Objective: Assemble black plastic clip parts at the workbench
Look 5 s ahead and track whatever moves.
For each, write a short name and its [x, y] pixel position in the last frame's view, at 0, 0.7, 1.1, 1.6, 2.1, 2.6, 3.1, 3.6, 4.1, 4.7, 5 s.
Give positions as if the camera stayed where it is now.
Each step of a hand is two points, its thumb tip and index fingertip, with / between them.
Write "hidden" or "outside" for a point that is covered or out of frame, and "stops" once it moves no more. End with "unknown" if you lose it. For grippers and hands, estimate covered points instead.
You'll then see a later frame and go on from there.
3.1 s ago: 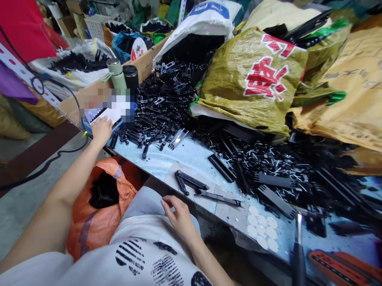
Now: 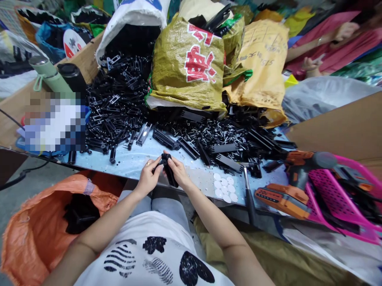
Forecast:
black hinged V-shaped clip: [167, 168] [168, 169] [168, 162] [164, 157] [167, 160] [172, 158] [172, 166] [169, 167] [160, 158] [146, 162] [154, 165]
long black plastic clip arm: hidden hidden hidden hidden hidden hidden hidden hidden [193, 169] [181, 179] [183, 177]
left hand: [160, 166]/[162, 157] [159, 165]/[162, 156] [161, 167]/[164, 155] [157, 162]/[161, 151] [159, 161]/[165, 152] [166, 166]/[169, 163] [163, 170]/[161, 166] [165, 168]/[170, 162] [161, 161]/[162, 161] [159, 165]/[160, 162] [165, 167]/[165, 164]
right hand: [169, 160]/[165, 151] [172, 158]/[166, 150] [166, 167]/[163, 151] [165, 165]/[164, 147] [166, 167]/[169, 150] [177, 159]/[173, 146] [202, 141]/[201, 132] [251, 116]/[254, 122] [215, 187]/[217, 188] [189, 181]/[187, 173] [190, 182]/[190, 176]

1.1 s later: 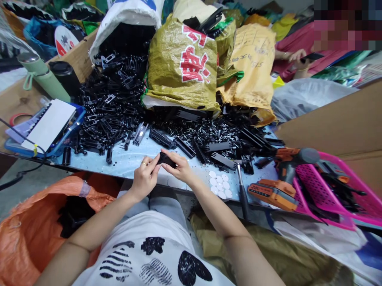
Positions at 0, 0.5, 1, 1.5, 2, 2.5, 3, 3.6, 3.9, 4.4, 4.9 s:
black hinged V-shaped clip: [166, 160] [162, 156] [165, 159] [170, 157] [169, 165] [167, 166] [157, 158] [143, 162] [151, 164] [153, 164] [151, 167]
long black plastic clip arm: hidden hidden hidden hidden hidden hidden [190, 167] [178, 177] [180, 175] [178, 176] [175, 174]
left hand: [159, 166]/[161, 154] [154, 161]/[158, 150] [157, 160]/[162, 151] [164, 165]/[166, 162] [161, 169]/[158, 166] [162, 167]/[167, 161] [158, 160]/[160, 160] [156, 164]/[157, 161] [163, 166]/[162, 163] [167, 169]/[168, 163] [169, 177]/[166, 167]
right hand: [164, 165]/[161, 150] [163, 164]/[162, 146] [164, 166]/[166, 149] [174, 157]/[170, 145] [198, 140]/[197, 131] [243, 115]/[245, 121] [211, 183]/[213, 185] [186, 179]/[184, 172] [187, 180]/[187, 175] [178, 179]/[181, 175] [178, 177]/[181, 172]

